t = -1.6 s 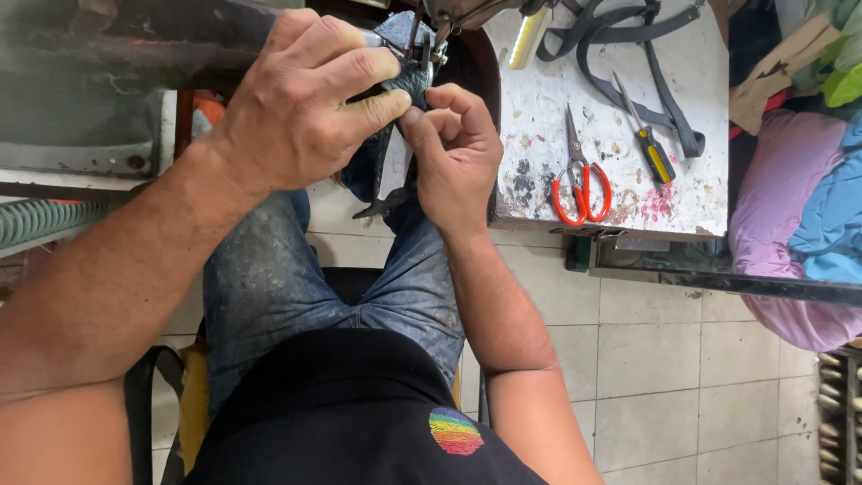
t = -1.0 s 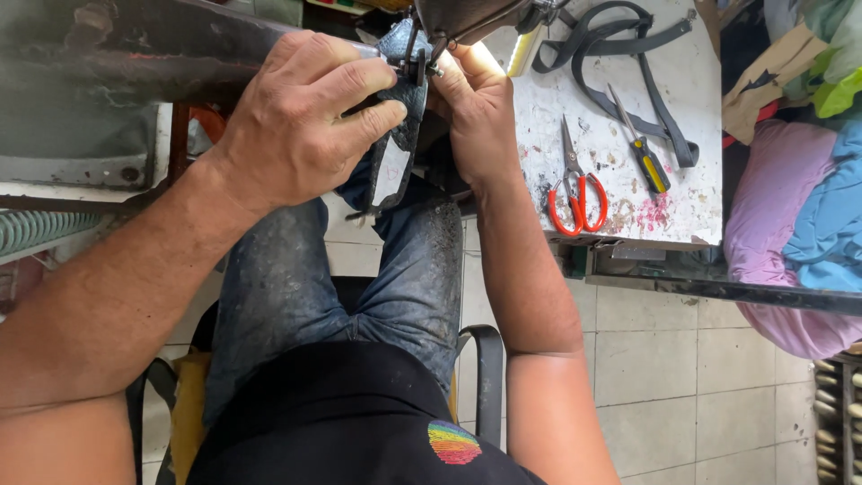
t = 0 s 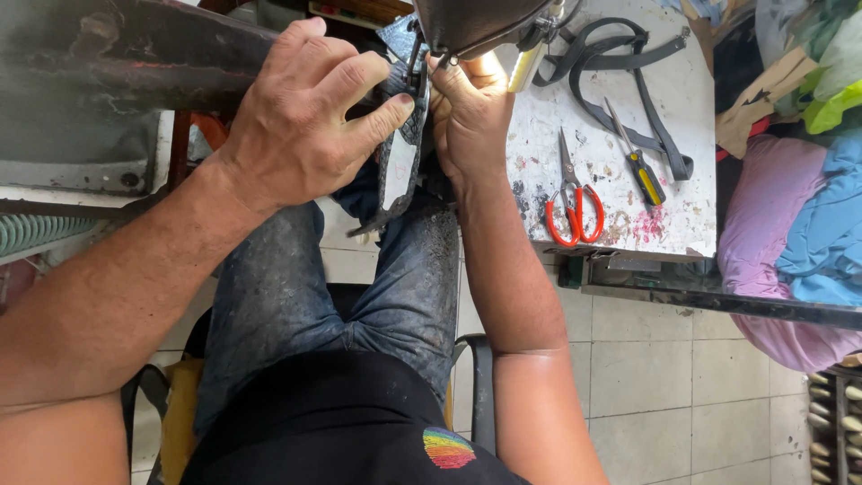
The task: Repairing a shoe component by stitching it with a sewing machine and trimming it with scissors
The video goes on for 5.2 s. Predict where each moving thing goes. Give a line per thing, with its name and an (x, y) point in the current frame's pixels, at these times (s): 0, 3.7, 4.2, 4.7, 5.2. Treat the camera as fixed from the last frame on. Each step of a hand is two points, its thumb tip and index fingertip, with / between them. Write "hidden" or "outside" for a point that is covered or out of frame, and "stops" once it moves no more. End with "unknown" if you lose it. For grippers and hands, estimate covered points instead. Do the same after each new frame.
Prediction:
dark textured shoe strap with white lining: (400, 145) (399, 131) (397, 139) (431, 110) (430, 117)
right hand: (428, 55)/(434, 29) (408, 116)/(421, 55) (397, 126)/(423, 60) (460, 104)/(470, 101) (443, 92)/(449, 94)

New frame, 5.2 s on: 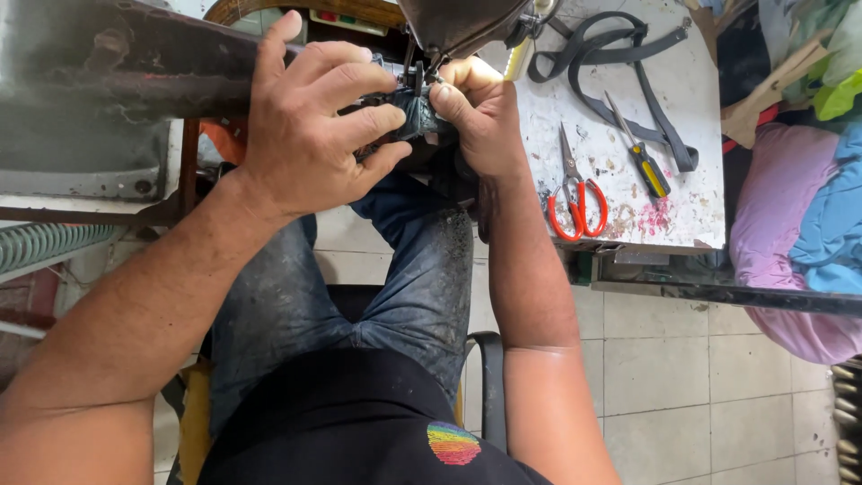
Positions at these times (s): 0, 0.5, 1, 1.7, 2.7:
dark textured shoe strap with white lining: (420, 113) (416, 112) (419, 108) (426, 95) (420, 93)
left hand: (415, 138)/(395, 124) (411, 119)/(392, 124) (413, 118)/(395, 121) (418, 105)/(398, 110) (411, 96)/(386, 107)
right hand: (433, 88)/(440, 90) (435, 85)/(436, 81) (435, 78)/(438, 87) (437, 68)/(432, 73) (424, 65)/(416, 57)

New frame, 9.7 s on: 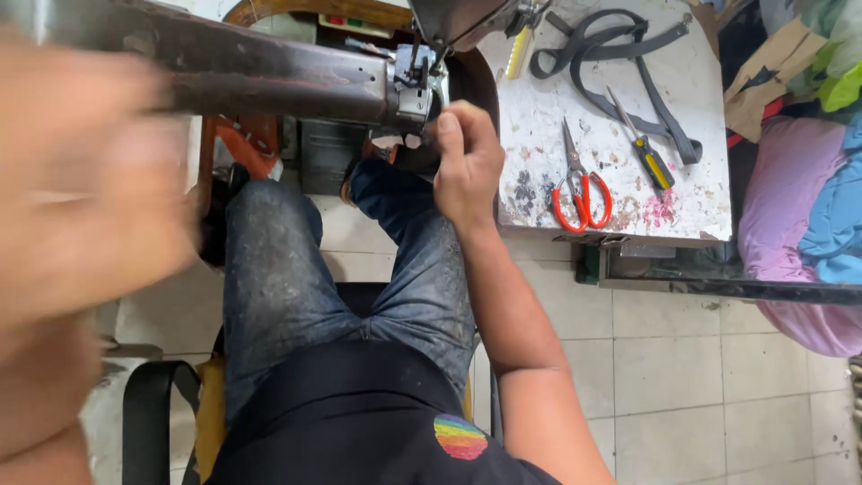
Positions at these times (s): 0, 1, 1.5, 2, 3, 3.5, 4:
dark textured shoe strap with white lining: (428, 128) (410, 93) (411, 91) (411, 87) (412, 61) (417, 53) (401, 74)
left hand: (269, 109)/(266, 77) (406, 87)/(395, 72) (408, 92)/(403, 58) (412, 79)/(403, 58) (380, 129)/(367, 22) (389, 43)/(386, 47) unknown
right hand: (452, 106)/(445, 104) (441, 90)/(438, 71) (434, 119)/(432, 110) (432, 127)/(432, 117) (427, 50)/(410, 35) (428, 41)/(416, 48) (450, 89)/(450, 82)

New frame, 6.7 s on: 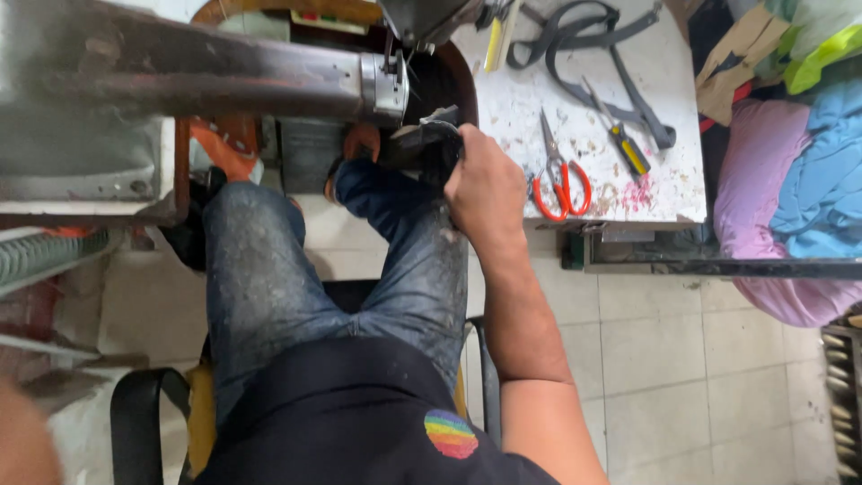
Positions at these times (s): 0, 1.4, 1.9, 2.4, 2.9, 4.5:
orange-handled scissors: (556, 168) (434, 203) (437, 231) (480, 238) (469, 244) (537, 340)
dark textured shoe strap with white lining: (438, 139) (410, 206) (415, 237) (463, 258) (463, 270) (519, 234)
dark textured shoe strap: hidden (380, 208) (375, 249) (403, 273) (404, 291) (437, 279)
left hand: (121, 144)/(109, 119) (402, 203)/(399, 211) (400, 230)/(375, 248) (415, 281)/(417, 245) (405, 299)/(434, 276) (429, 290)/(468, 222)
right hand: (466, 157)/(462, 128) (415, 252)/(444, 195) (410, 246)/(444, 219) (454, 245)/(480, 219) (454, 257)/(465, 231) (523, 366)/(519, 326)

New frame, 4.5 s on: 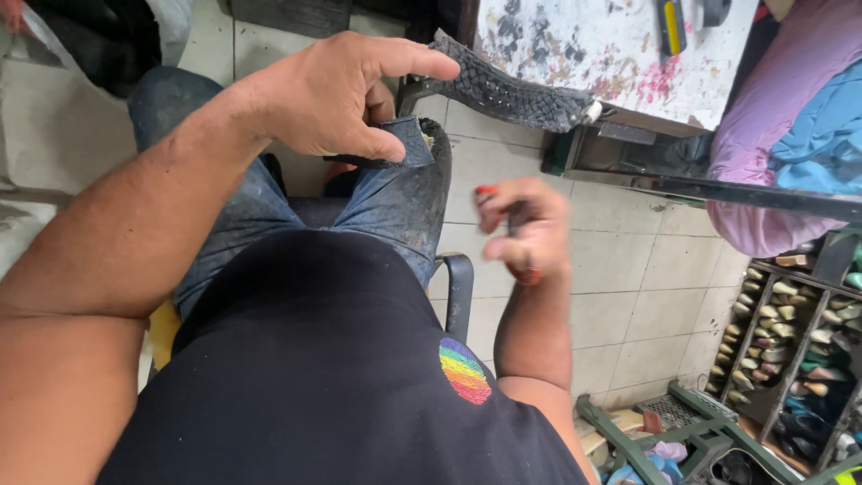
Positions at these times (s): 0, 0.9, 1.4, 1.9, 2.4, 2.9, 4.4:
orange-handled scissors: (509, 229) (491, 99) (602, 107) (582, 134) (500, 207) (467, 179) (520, 137)
dark textured shoe strap with white lining: (515, 97) (647, 28) (647, 28) (647, 28) (647, 28) (647, 28) hidden
dark textured shoe strap: (401, 140) (428, 93) (529, 97) (518, 116) (501, 82) (512, 100) (426, 154)
left hand: (390, 152)/(453, 68) (469, 20)/(435, 33) (432, 119)/(425, 153) (421, 87)/(425, 134) (413, 89)/(415, 136) (413, 126)/(417, 169) (424, 148)/(438, 142)
right hand: (487, 257)/(491, 212) (452, 81)/(504, 58) (576, 79)/(599, 80) (552, 108)/(577, 118) (521, 211)/(482, 186) (494, 178)/(441, 179) (478, 132)/(508, 120)

